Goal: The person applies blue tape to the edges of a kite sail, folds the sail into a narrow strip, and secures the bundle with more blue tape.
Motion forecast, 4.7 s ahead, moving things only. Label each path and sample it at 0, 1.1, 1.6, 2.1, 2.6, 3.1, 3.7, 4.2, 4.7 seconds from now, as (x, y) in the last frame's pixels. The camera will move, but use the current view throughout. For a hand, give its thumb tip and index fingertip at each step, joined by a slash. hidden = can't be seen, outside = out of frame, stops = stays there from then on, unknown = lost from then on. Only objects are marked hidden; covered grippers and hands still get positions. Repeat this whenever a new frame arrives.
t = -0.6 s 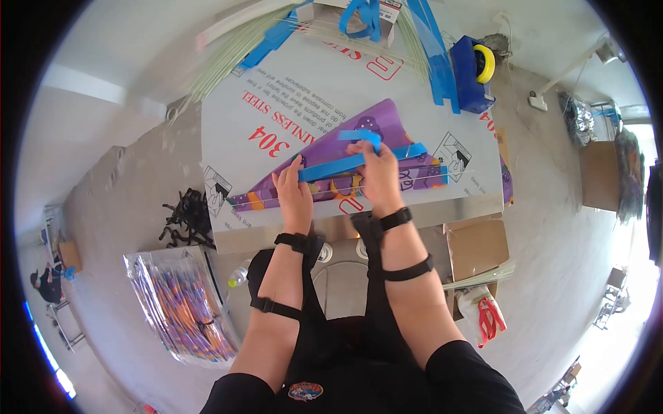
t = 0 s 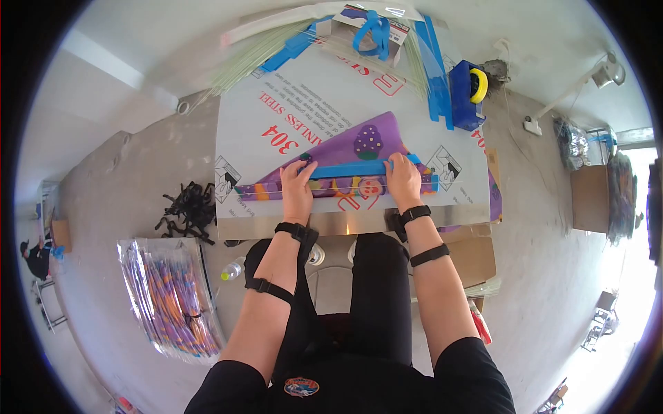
purple patterned kite sail: (347, 171) (344, 169) (343, 171) (342, 166) (343, 159) (340, 159) (346, 157) (340, 157) (345, 155)
left hand: (302, 181)/(313, 163) (314, 186)/(314, 174) (316, 198)/(315, 177) (304, 192)/(312, 176) (279, 178)/(281, 167) (314, 180)/(323, 157) (329, 181)/(332, 158) (270, 166)/(264, 156) (329, 173)/(329, 150)
right hand: (387, 164)/(392, 160) (380, 199)/(379, 175) (381, 199)/(378, 174) (398, 186)/(392, 172) (399, 161)/(396, 154) (396, 161)/(396, 154) (390, 171)/(387, 160) (405, 159)/(409, 154) (388, 170)/(385, 160)

